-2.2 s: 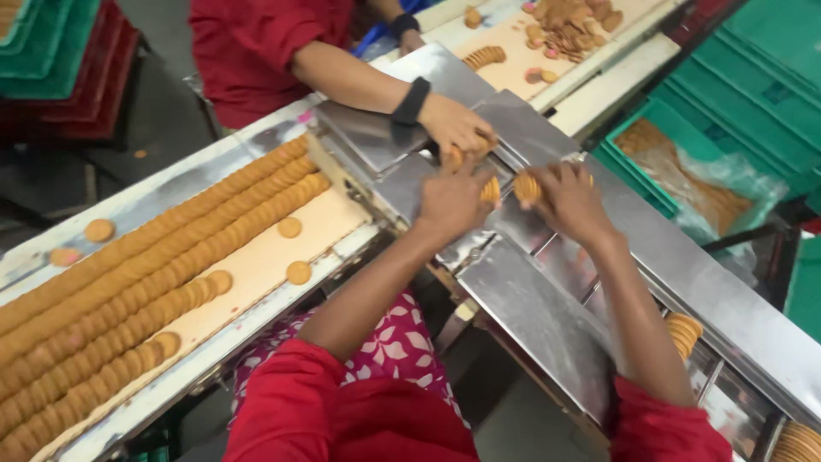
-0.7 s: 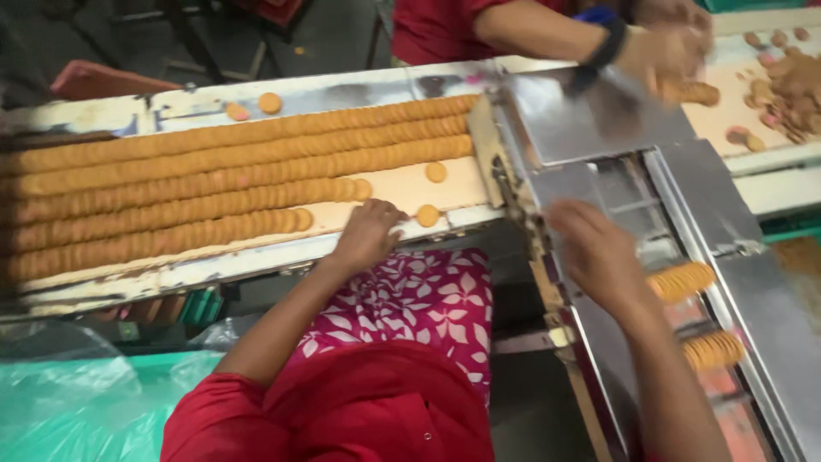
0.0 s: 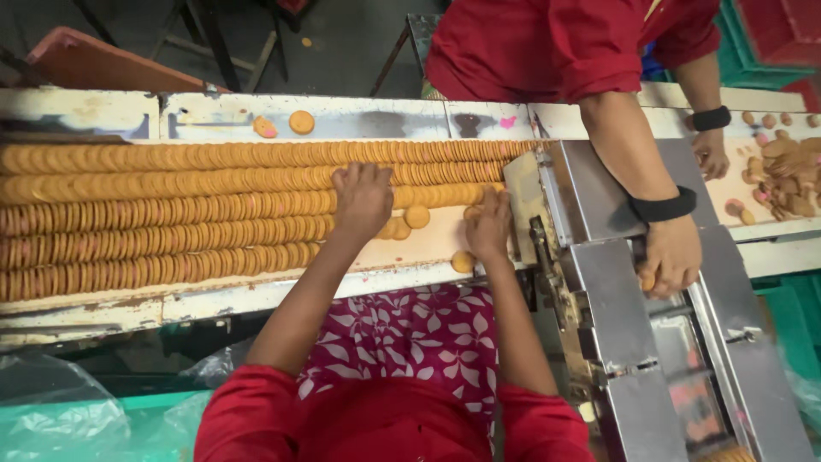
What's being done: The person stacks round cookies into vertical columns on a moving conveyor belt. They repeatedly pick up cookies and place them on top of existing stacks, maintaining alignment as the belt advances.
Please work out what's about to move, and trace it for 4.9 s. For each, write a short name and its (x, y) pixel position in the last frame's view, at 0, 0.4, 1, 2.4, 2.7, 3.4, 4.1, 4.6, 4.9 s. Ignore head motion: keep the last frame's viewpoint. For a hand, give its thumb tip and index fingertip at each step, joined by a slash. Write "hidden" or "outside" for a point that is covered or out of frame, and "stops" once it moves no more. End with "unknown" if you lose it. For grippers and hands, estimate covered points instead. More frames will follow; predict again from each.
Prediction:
stack of round cookies: (391, 198) (389, 197) (421, 202) (719, 329) (741, 393) hidden hidden hidden hidden
stack of round cookies: (462, 194) (448, 202) (472, 209) (727, 402) outside hidden hidden hidden hidden
stack of round cookies: hidden hidden hidden hidden hidden (321, 271) (313, 257) (332, 269) (513, 264)
stack of round cookies: hidden hidden hidden hidden hidden (376, 257) (380, 251) (391, 256) (597, 229)
left hand: (390, 190)/(392, 172) (388, 204)/(395, 191) (432, 223)/(431, 188) (735, 350)/(719, 309) (678, 420)/(696, 373) (341, 266)/(344, 246) (332, 280)/(325, 243) (351, 271)/(352, 244) (487, 258)/(479, 217)
right hand: (472, 213)/(491, 182) (459, 216)/(461, 184) (452, 225)/(453, 195) (732, 426)/(734, 383) outside/(770, 436) (449, 238)/(453, 241) (374, 268)/(380, 235) (369, 274)/(372, 242) (563, 244)/(579, 208)

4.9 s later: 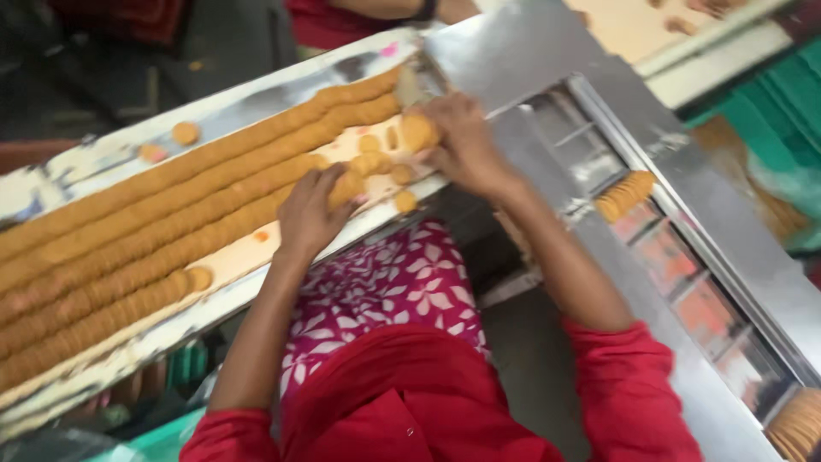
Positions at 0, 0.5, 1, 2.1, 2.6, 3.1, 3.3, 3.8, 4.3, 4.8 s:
stack of round cookies: (333, 191) (613, 170) (703, 243) hidden hidden hidden hidden hidden hidden hidden
stack of round cookies: (426, 130) (640, 229) (742, 296) hidden hidden hidden hidden hidden hidden hidden
stack of round cookies: hidden hidden hidden (292, 192) (341, 156) (620, 160) (639, 155) (632, 213) (632, 213) hidden
stack of round cookies: hidden hidden hidden (354, 176) (409, 127) (642, 207) (633, 214) (681, 251) hidden hidden
left hand: (363, 201)/(341, 169) (623, 187)/(608, 161) (474, 266)/(491, 227) (341, 214)/(320, 182) (365, 168)/(345, 137) (604, 168)/(602, 147) (638, 172)/(617, 136) (375, 202)/(370, 172) (369, 186)/(375, 190) (379, 141)/(376, 121)
right hand: (427, 158)/(419, 120) (634, 253)/(613, 223) (602, 170)/(591, 151) (354, 205)/(336, 176) (404, 152)/(396, 108) (633, 220)/(625, 191) (636, 238)/(624, 201) (425, 231)/(412, 197) (376, 203)/(373, 189) (391, 139)/(389, 133)

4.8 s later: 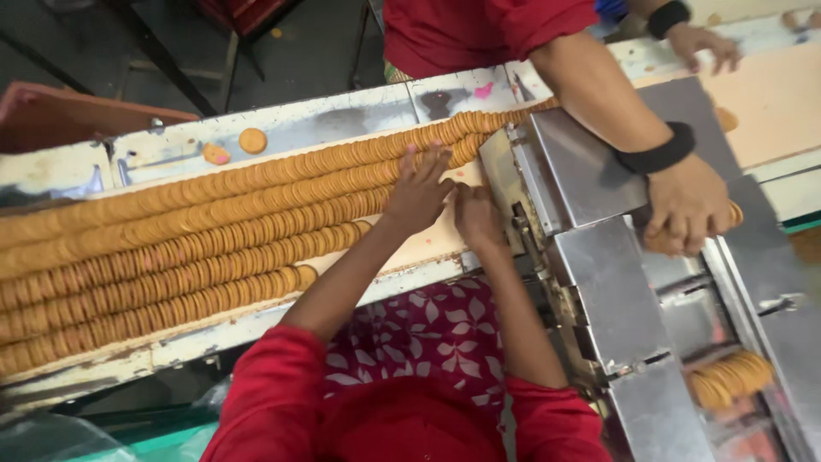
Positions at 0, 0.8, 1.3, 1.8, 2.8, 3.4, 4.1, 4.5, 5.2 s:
stack of round cookies: hidden (381, 219) (399, 244) (748, 345) outside hidden hidden hidden hidden
stack of round cookies: hidden (442, 213) (451, 237) (820, 461) outside hidden hidden hidden hidden
stack of round cookies: hidden hidden hidden hidden hidden (235, 293) (278, 291) (299, 285) (691, 288)
stack of round cookies: hidden hidden hidden hidden hidden (307, 276) (348, 272) (387, 254) (745, 384)
left hand: (445, 204)/(448, 181) (405, 234)/(402, 198) (415, 227)/(404, 184) (689, 319)/(693, 277) (492, 382)/(504, 345) (276, 314)/(269, 273) (311, 312)/(296, 277) (328, 304)/(312, 265) (723, 319)/(709, 271)
right hand: (458, 201)/(457, 190) (416, 235)/(423, 200) (429, 246)/(447, 210) outside/(814, 431) (571, 356)/(558, 344) (327, 298)/(327, 260) (321, 306)/(312, 269) (376, 277)/(370, 234) (738, 420)/(716, 377)

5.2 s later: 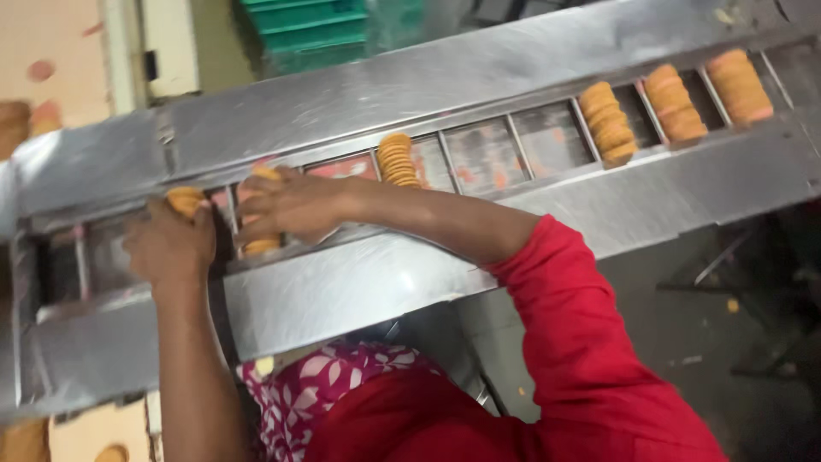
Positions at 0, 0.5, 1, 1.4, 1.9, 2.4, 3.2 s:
stack of round cookies: (185, 216) (245, 199) (245, 199) hidden hidden hidden hidden
stack of round cookies: (262, 210) (318, 183) hidden hidden hidden hidden hidden
round cookie: hidden hidden (219, 225) (126, 372) hidden hidden hidden
stack of round cookies: hidden hidden hidden outside outside outside (174, 227)
stack of round cookies: hidden hidden hidden (100, 434) (82, 452) (116, 441) (254, 218)
left hand: (212, 203)/(163, 201) (274, 314)/(230, 286) outside outside outside outside (204, 224)/(165, 213)
right hand: (293, 225)/(239, 242) (293, 151)/(254, 141) (235, 210)/(212, 205) (135, 379)/(123, 378) (114, 439)/(63, 445) (145, 453)/outside (265, 227)/(218, 214)

